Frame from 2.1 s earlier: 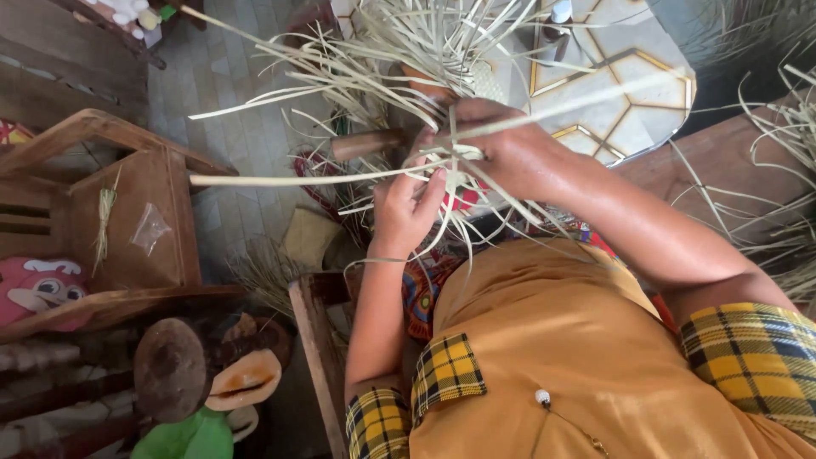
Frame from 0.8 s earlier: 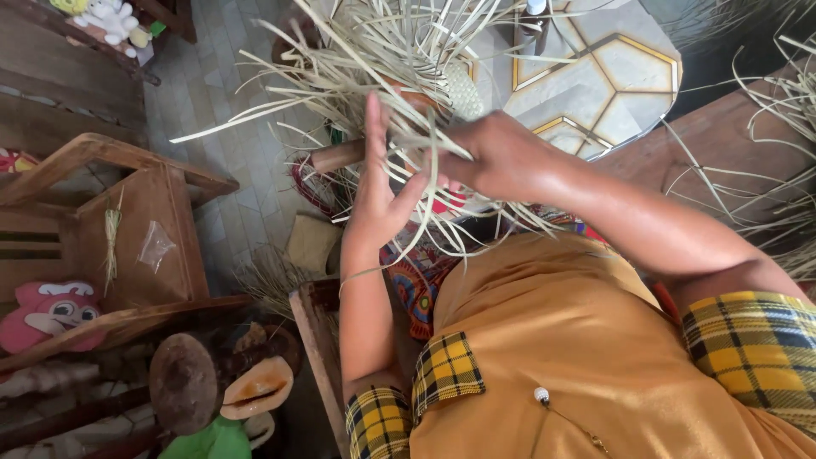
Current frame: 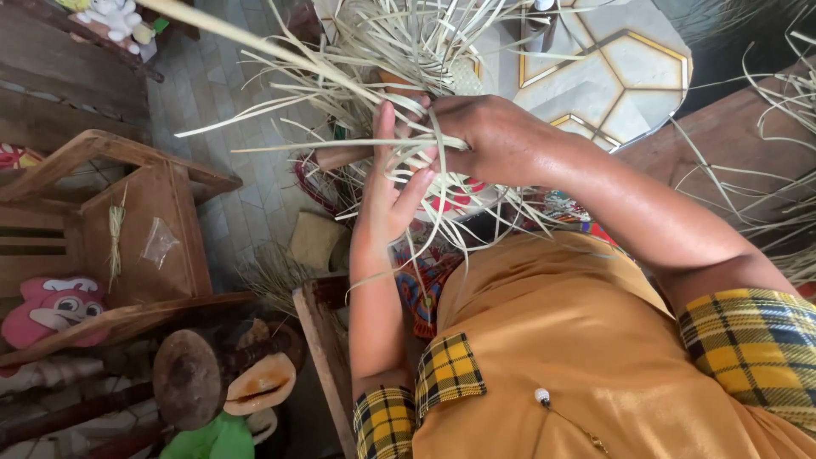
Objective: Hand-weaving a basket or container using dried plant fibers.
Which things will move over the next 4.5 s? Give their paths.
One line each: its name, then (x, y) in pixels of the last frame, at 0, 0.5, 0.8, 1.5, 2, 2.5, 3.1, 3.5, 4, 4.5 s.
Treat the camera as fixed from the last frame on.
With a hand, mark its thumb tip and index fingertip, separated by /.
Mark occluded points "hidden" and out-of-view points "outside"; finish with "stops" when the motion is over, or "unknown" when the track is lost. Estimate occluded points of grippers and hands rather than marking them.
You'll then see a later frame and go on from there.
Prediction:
partly woven straw basket with loose fiber ends: (427, 121) (429, 126) (440, 129) (445, 128) (442, 130) (444, 131) (442, 131) (438, 132) (414, 137) (428, 137)
left hand: (428, 167)/(385, 107) (434, 161)/(377, 99) (447, 160)/(347, 107) (438, 159)/(422, 102) (436, 160)/(430, 106) (424, 172)/(435, 124) (423, 160)/(433, 117) (444, 159)/(436, 114) (447, 154)/(429, 106) (435, 158)/(377, 93)
right hand: (428, 160)/(423, 148) (439, 167)/(432, 158) (470, 200)/(460, 185) (459, 190)/(480, 202) (483, 179)/(463, 171) (500, 185)/(464, 175) (476, 197)/(469, 179) (455, 173)/(451, 181) (431, 185)/(418, 167) (434, 155)/(429, 130)

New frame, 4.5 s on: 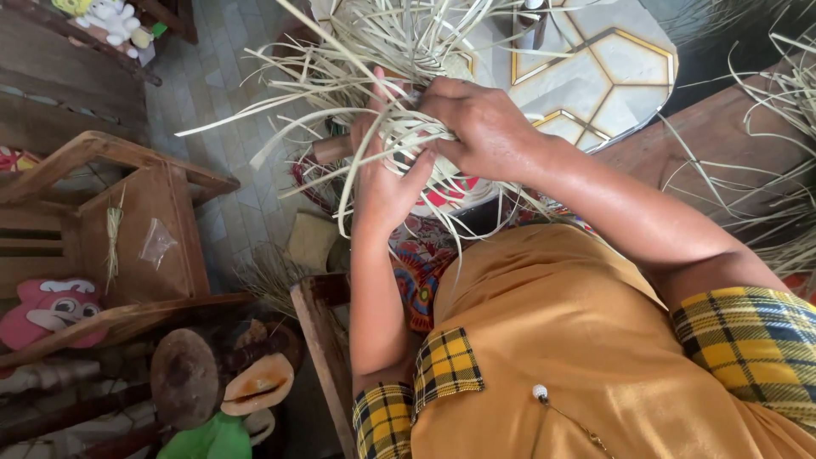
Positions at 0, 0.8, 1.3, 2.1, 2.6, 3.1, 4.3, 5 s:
partly woven straw basket with loose fiber ends: (423, 125) (427, 126) (425, 124) (428, 129) (430, 126) (434, 125) (431, 123) (438, 115)
left hand: (431, 147)/(374, 81) (433, 145)/(378, 89) (429, 149)/(379, 78) (438, 141)/(381, 99) (439, 142)/(414, 80) (430, 133)/(382, 76) (433, 138)/(383, 66) (442, 130)/(434, 74)
right hand: (430, 143)/(424, 119) (430, 125)/(420, 108) (456, 162)/(456, 142) (410, 109)/(411, 129) (425, 130)/(421, 123) (453, 123)/(442, 101) (450, 155)/(450, 142) (440, 125)/(424, 105)

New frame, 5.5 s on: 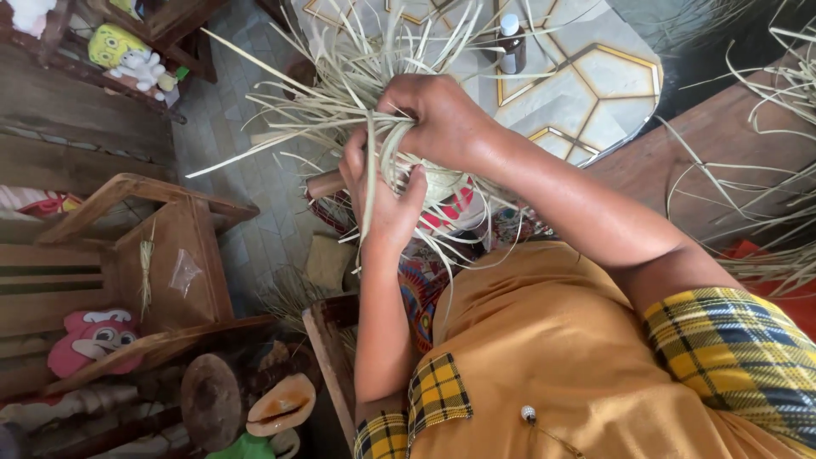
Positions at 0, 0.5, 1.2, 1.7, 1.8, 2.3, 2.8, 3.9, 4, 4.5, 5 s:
left hand: (425, 174)/(367, 123) (418, 166)/(380, 114) (420, 174)/(383, 111) (419, 176)/(388, 115) (419, 174)/(390, 119) (417, 172)/(390, 116) (417, 169)/(393, 118) (421, 162)/(381, 126) (421, 164)/(396, 110) (422, 162)/(412, 110) (422, 166)/(381, 112)
right hand: (384, 140)/(378, 120) (454, 158)/(434, 106) (448, 183)/(463, 165) (461, 180)/(466, 168) (459, 179)/(463, 164) (448, 175)/(445, 156) (436, 167)/(433, 153) (422, 144)/(374, 122) (436, 142)/(452, 151) (437, 154)/(423, 144) (411, 123)/(390, 113)

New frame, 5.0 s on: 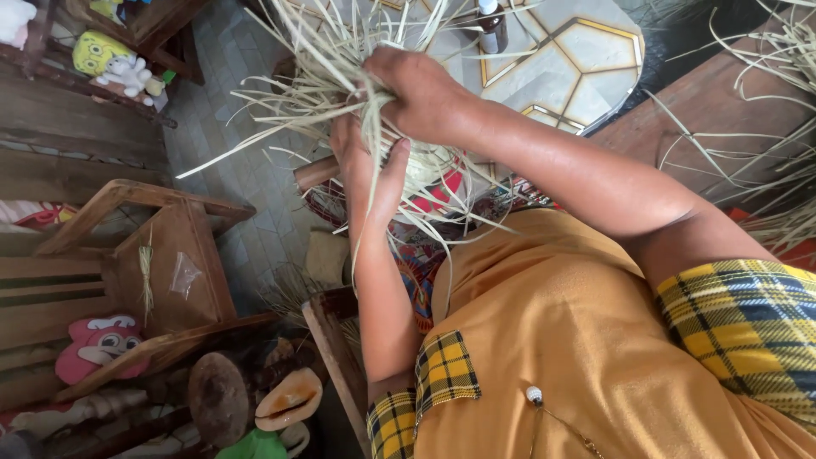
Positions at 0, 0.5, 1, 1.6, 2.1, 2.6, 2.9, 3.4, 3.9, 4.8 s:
left hand: (402, 147)/(357, 95) (398, 139)/(356, 84) (399, 142)/(367, 82) (396, 147)/(370, 95) (406, 134)/(392, 87) (406, 137)/(351, 93) (399, 136)/(344, 76) (399, 138)/(357, 78) (403, 138)/(363, 78) (397, 124)/(372, 89)
right hand: (388, 103)/(365, 94) (423, 140)/(443, 138) (438, 151)/(468, 149) (403, 132)/(418, 125) (435, 126)/(421, 129) (407, 105)/(372, 89) (429, 132)/(427, 125) (439, 144)/(450, 120) (442, 143)/(449, 122) (413, 123)/(426, 103)

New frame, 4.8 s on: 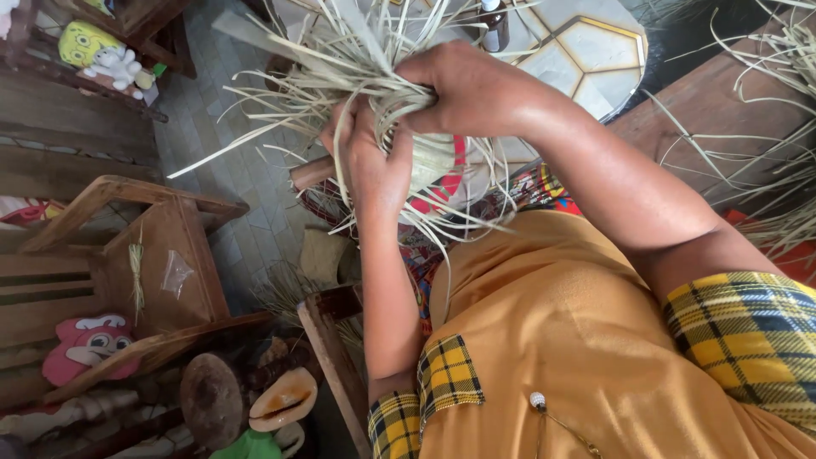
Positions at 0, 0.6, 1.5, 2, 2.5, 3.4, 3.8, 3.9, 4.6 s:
partly woven straw basket with loose fiber ends: (411, 135) (412, 134) (413, 132) (413, 134) (419, 130) (415, 122) (403, 137) (402, 138) (370, 152)
left hand: (399, 127)/(373, 90) (404, 129)/(353, 89) (404, 126)/(354, 77) (410, 122)/(349, 71) (412, 121)/(339, 67) (415, 124)/(406, 79) (216, 16)/outside outside (361, 220)/(362, 208)
right hand: (414, 126)/(429, 106) (409, 102)/(381, 90) (414, 122)/(436, 137) (405, 97)/(395, 73) (423, 93)/(409, 79) (491, 166)/(442, 170) (513, 205)/(511, 200) (533, 215)/(534, 222) (353, 210)/(319, 176)

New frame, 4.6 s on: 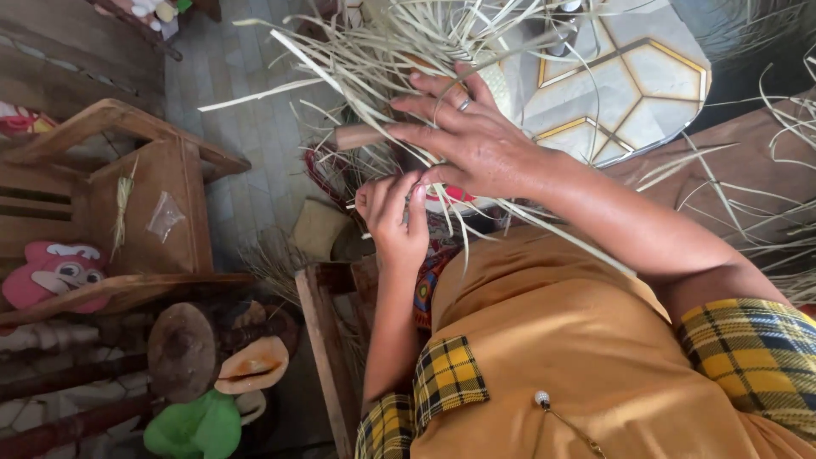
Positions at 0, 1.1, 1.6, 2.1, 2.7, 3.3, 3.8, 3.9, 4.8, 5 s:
partly woven straw basket with loose fiber ends: (446, 117) (490, 90) (487, 108) (490, 100) (479, 111) (477, 114) (468, 113) (469, 113) (471, 100) (498, 84)
left hand: (419, 187)/(420, 175) (496, 133)/(496, 94) (435, 123)/(422, 79) (493, 173)/(487, 151) (463, 166)/(421, 151) (455, 141)/(423, 170) (446, 149)/(428, 165) (446, 150)/(429, 164) (467, 151)/(482, 127) (473, 128)/(469, 127)
right hand: (412, 175)/(389, 130) (423, 28)/(368, 18) (485, 58)/(487, 78) (489, 56)/(480, 72) (479, 65)/(495, 86) (502, 60)/(512, 86) (473, 83)/(475, 80) (468, 77)/(475, 77) (480, 103)/(480, 87) (474, 336)/(479, 320)

